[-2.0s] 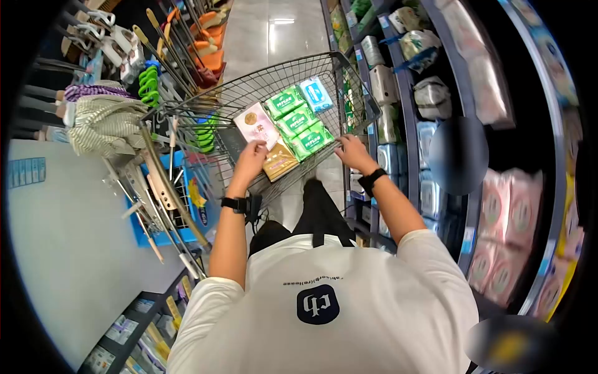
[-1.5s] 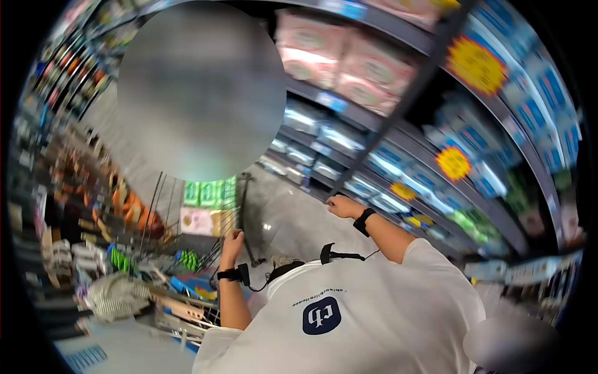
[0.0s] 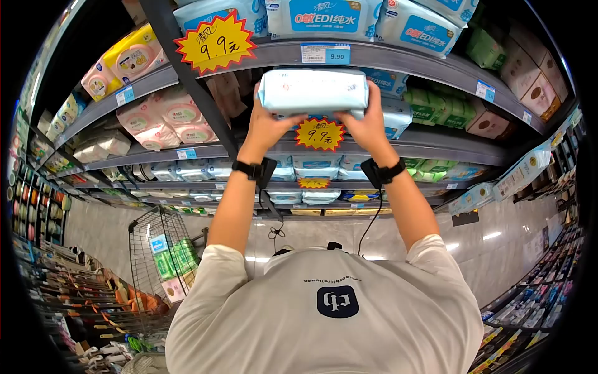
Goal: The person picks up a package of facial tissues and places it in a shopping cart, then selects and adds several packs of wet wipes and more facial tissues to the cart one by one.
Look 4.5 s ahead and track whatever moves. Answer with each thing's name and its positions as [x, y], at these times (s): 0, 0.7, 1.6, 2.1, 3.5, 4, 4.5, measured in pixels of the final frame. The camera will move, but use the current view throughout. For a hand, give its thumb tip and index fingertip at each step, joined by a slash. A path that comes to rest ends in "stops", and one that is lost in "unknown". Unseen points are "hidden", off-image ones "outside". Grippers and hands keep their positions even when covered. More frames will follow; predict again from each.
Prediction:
blue wet wipes pack: [313, 92] [250, 224] [125, 257] [156, 238] [162, 236] stops
left hand: [304, 117]/[284, 82] [246, 242]/[209, 225] [124, 260]/[126, 263] [149, 245]/[159, 253] [152, 245]/[161, 246] [152, 240]/[158, 238] [156, 241]/[162, 247]
right hand: [335, 111]/[358, 78] [263, 220]/[260, 196] [120, 257]/[122, 251] [155, 238]/[155, 235] [156, 239]/[159, 240] [156, 238]/[156, 237] [161, 242]/[161, 240]

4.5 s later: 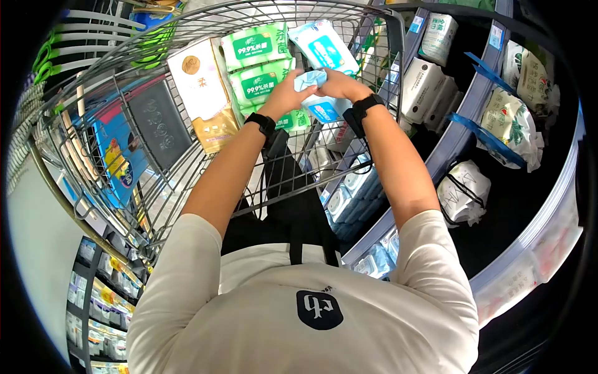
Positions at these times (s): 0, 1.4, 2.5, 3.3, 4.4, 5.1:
blue wet wipes pack: [323, 50] [323, 50] [316, 45] [342, 79] [355, 59] [339, 41]
blue wet wipes pack: [321, 96] [319, 99] [318, 102] [320, 99] [318, 65] [307, 44]
left hand: [318, 86]/[301, 72] [321, 102]/[299, 70] [331, 60]/[306, 40] [317, 72]/[313, 72] [313, 37]/[305, 40] [311, 57]/[290, 40]
right hand: [312, 90]/[318, 68] [311, 94]/[322, 70] [318, 55]/[342, 38] [333, 85]/[358, 64] [345, 62]/[371, 46] [335, 49]/[359, 24]

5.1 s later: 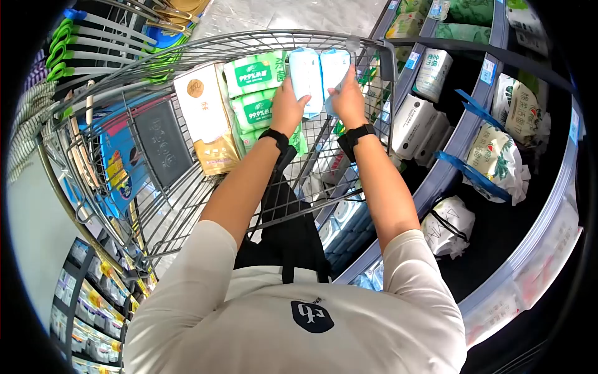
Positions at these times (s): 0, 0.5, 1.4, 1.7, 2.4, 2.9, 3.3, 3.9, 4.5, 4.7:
wire shopping cart: [229, 136] [229, 136] [187, 165] [201, 151] [224, 187] [229, 259] outside stops
blue wet wipes pack: [336, 78] [364, 93] stops
blue wet wipes pack: [306, 81] [339, 79] stops
left hand: [308, 95]/[290, 76] [245, 116]/[239, 107] [162, 230]/[161, 232] [151, 207]/[150, 209] [150, 178]/[145, 173] [153, 165]/[148, 157] [271, 317]/[285, 318] outside outside outside
right hand: [331, 88]/[355, 64] [341, 127]/[349, 109] [319, 199]/[319, 194] [326, 194]/[325, 192] [283, 266]/[284, 263] [224, 290]/[225, 289] [261, 329]/[268, 330] outside outside outside

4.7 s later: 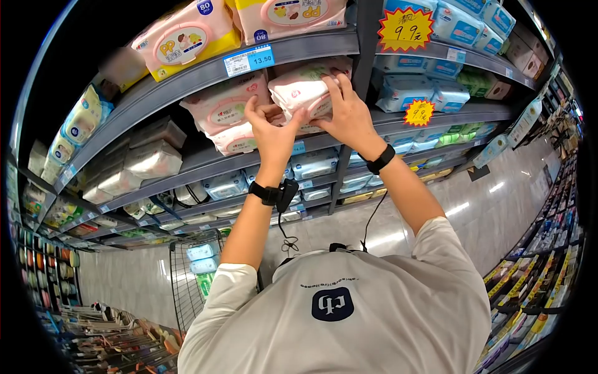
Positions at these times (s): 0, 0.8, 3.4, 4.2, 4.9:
wire shopping cart: [196, 285] [196, 285] [196, 285] [189, 317] [200, 307]
pink wet wipes pack: [306, 90] [282, 157] [228, 253] [216, 252] [216, 252]
left hand: [305, 110]/[266, 97] [303, 198]/[240, 199] [235, 265]/[235, 262] [232, 324]/[236, 325] [227, 323]/[232, 327]
right hand: [320, 116]/[327, 77] [298, 176]/[301, 154] [225, 238]/[225, 235] [212, 269]/[214, 265] [228, 225]/[225, 224]

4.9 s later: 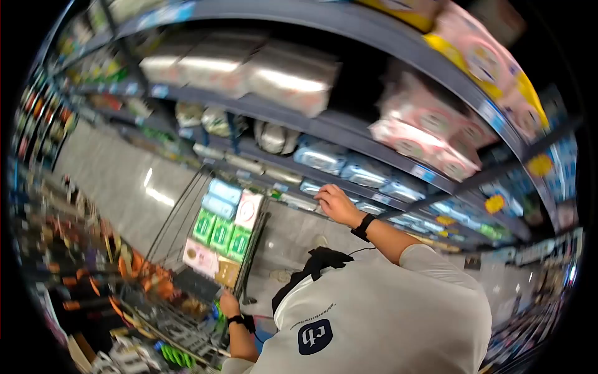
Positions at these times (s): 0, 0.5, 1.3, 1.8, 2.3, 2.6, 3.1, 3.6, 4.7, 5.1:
pink wet wipes pack: [425, 108] [425, 108] [412, 164] [237, 265] [206, 276] [190, 252] stops
left hand: [226, 287]/[228, 292] [295, 203]/[288, 195] [409, 188]/[369, 156] [225, 283]/[210, 282] [198, 286]/[196, 291] [183, 259]/[186, 267] [187, 263]/[182, 267] [192, 284]/[193, 284] [284, 270]/[282, 271] [319, 266]/[316, 264]
right hand: [323, 200]/[319, 197] [462, 149]/[472, 140] [427, 189]/[441, 149] [243, 259]/[240, 236] [200, 270]/[204, 255] [184, 248]/[190, 235] [183, 245]/[183, 239] [196, 236]/[197, 229] [397, 273]/[396, 273] [401, 314]/[398, 317]

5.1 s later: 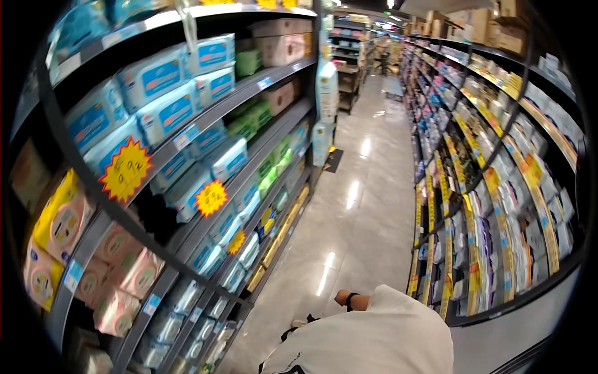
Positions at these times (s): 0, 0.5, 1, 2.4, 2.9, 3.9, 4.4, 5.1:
left hand: [261, 371]/[260, 371] [246, 368]/[244, 365] [250, 369]/[250, 369] outside outside outside outside [265, 349]/[266, 353]
right hand: [338, 298]/[340, 301] [328, 312]/[330, 316] [333, 327]/[337, 329] [325, 321]/[327, 326] [323, 315]/[327, 319] [304, 312]/[306, 311] [296, 320]/[298, 319] [364, 308]/[366, 311]

